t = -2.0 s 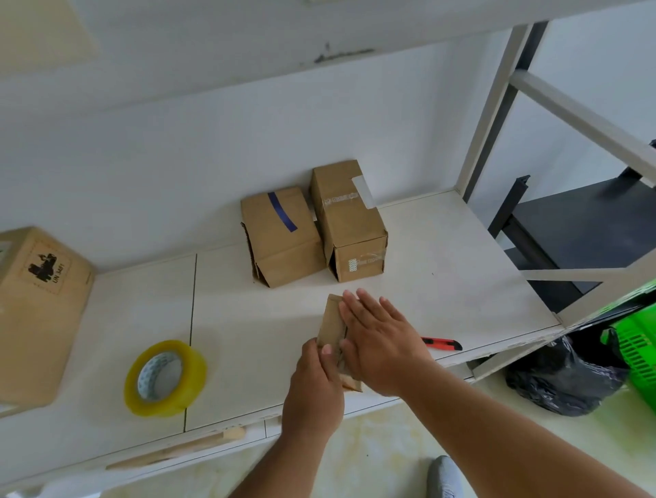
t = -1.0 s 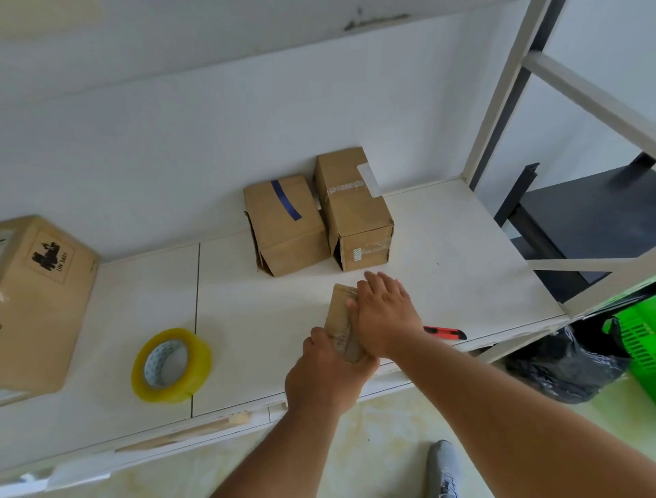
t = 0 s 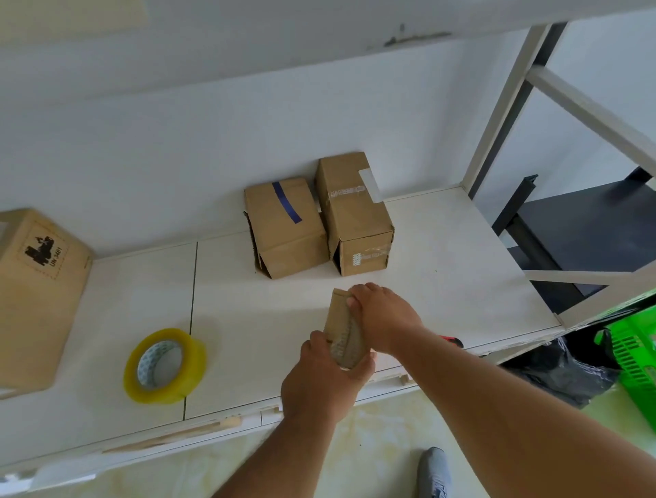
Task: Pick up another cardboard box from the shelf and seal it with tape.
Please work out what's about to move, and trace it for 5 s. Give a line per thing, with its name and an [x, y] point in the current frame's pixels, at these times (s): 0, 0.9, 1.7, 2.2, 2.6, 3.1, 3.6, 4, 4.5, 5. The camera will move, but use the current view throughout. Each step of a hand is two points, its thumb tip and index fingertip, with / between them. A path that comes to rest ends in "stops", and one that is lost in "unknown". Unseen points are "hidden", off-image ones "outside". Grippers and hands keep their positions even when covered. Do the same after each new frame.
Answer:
small flat cardboard box: [346, 329] [344, 326] [345, 333] [347, 334] [349, 333] [357, 334] [420, 341] outside outside outside
left hand: [372, 351]/[330, 347] [370, 356]/[330, 350] [352, 340]/[332, 349] [341, 340]/[329, 349] [340, 337]/[329, 344] [340, 350]/[339, 324] [395, 363]/[386, 313] [646, 453]/[617, 377] outside outside
right hand: [353, 294]/[352, 295] [334, 363]/[358, 281] [349, 315]/[351, 288] [342, 320]/[348, 284] [369, 289]/[369, 293] [352, 376]/[351, 340] [441, 402]/[424, 353] outside outside outside

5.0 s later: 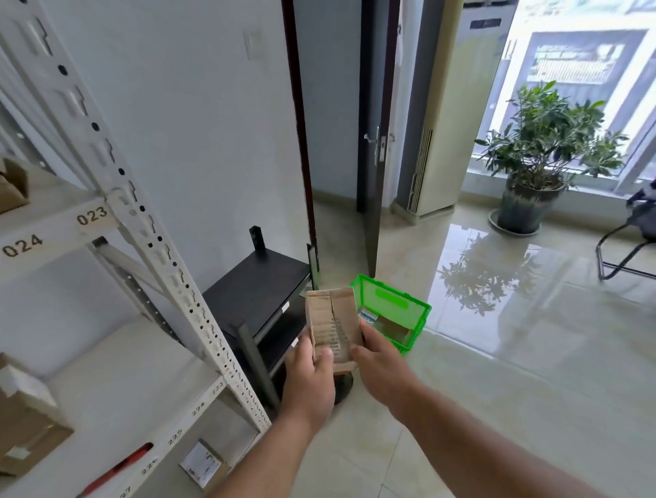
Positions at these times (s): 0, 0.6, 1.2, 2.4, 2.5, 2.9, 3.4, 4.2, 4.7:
small flat cardboard box: [334, 328] [376, 325] [440, 315] [442, 279] [440, 277] [449, 269] [445, 268] [420, 255] [421, 250]
left hand: [324, 349]/[317, 325] [376, 328]/[367, 307] [501, 315]/[478, 293] [486, 255]/[468, 245] [491, 251]/[471, 243] [529, 237]/[506, 235] [534, 227]/[506, 231] [491, 209]/[466, 214] [499, 198]/[477, 205]
right hand: [355, 356]/[337, 325] [406, 338]/[388, 307] [537, 324]/[505, 299] [514, 254]/[490, 240] [518, 252]/[496, 238] [549, 238]/[527, 227] [542, 229]/[529, 222] [499, 209]/[486, 205] [511, 193]/[496, 194]

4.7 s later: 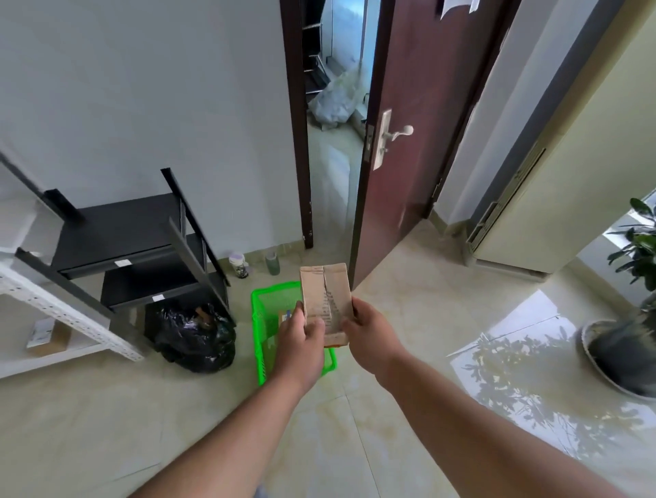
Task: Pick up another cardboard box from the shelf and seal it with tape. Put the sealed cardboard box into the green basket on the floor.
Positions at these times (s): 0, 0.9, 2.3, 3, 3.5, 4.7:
small flat cardboard box: [327, 303] [327, 298] [301, 312] [301, 312] hidden hidden
left hand: [318, 320]/[311, 304] [310, 293]/[304, 290] [293, 278]/[280, 276] [184, 273]/[165, 268] outside outside
right hand: [349, 328]/[331, 310] [335, 292]/[319, 282] [339, 256]/[339, 253] [243, 246]/[243, 240] [60, 304]/[70, 299] outside

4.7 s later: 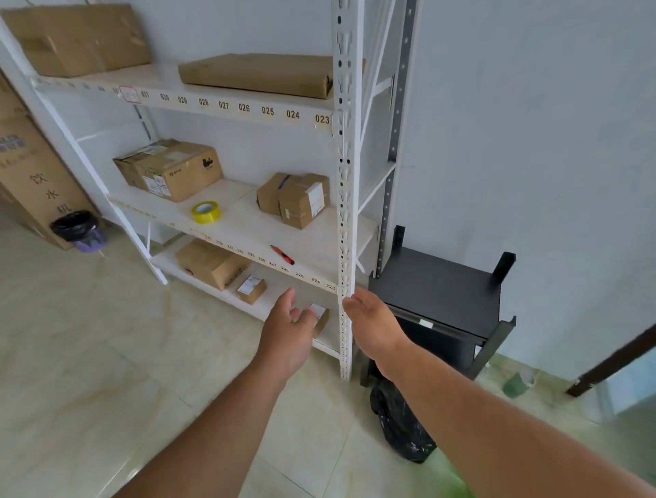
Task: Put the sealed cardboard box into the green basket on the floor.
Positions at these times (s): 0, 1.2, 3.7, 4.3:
left hand: [311, 304]/[295, 283] [249, 239]/[247, 225] [246, 187]/[249, 184] [274, 193]/[279, 191]
right hand: [348, 303]/[338, 303] [278, 232]/[289, 231] [277, 198]/[278, 202] [291, 196]/[293, 202]

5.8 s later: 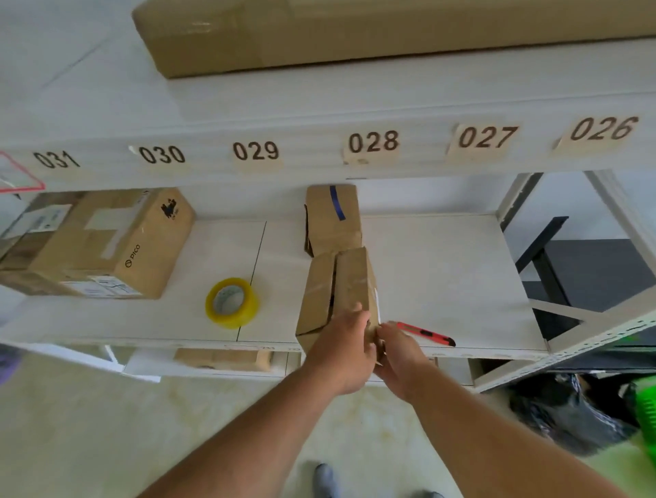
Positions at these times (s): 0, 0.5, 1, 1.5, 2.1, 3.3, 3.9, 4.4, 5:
long cardboard box with white label: [338, 300] [327, 300] [331, 300] [330, 300] [329, 300] [334, 303] [327, 308] stops
yellow roll of tape: [232, 302] [232, 302] [232, 302] [232, 302] [232, 302] [232, 302] [232, 302] [235, 293] [285, 282]
left hand: [374, 338]/[368, 309] [363, 356]/[375, 330] [316, 298]/[302, 280] [312, 305]/[301, 287] [315, 304]/[303, 286] [324, 283]/[311, 250] [271, 301]/[264, 281] [243, 307]/[238, 307] [273, 287]/[272, 275]
right hand: [378, 340]/[367, 336] [365, 326]/[354, 333] [352, 292]/[360, 291] [354, 301]/[358, 290] [348, 297]/[359, 288] [344, 277]/[353, 256] [345, 282]/[350, 255] [354, 290]/[367, 262] [267, 311]/[275, 300]

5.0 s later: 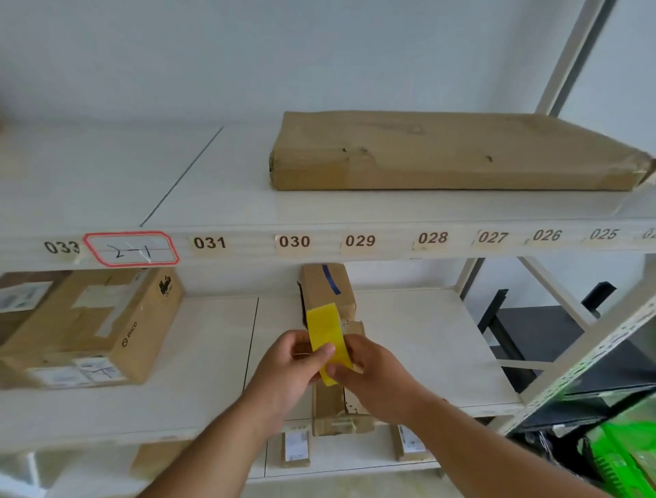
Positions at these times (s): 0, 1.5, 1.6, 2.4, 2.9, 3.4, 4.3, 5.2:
yellow roll of tape: [329, 343] [384, 384] [374, 387] [344, 415] [371, 415] [384, 433] [382, 426] [376, 414]
left hand: [331, 345]/[322, 337] [356, 324]/[359, 328] [344, 325]/[347, 319] [321, 361]/[327, 372] [353, 327]/[359, 340] [356, 338]/[358, 342] [348, 344]/[356, 340] [353, 326]/[360, 328]
right hand: [327, 367]/[329, 358] [375, 357]/[356, 338] [364, 356]/[351, 341] [334, 388]/[329, 352] [365, 362]/[363, 356] [379, 372]/[368, 387] [379, 366]/[370, 383] [372, 384]/[370, 352]

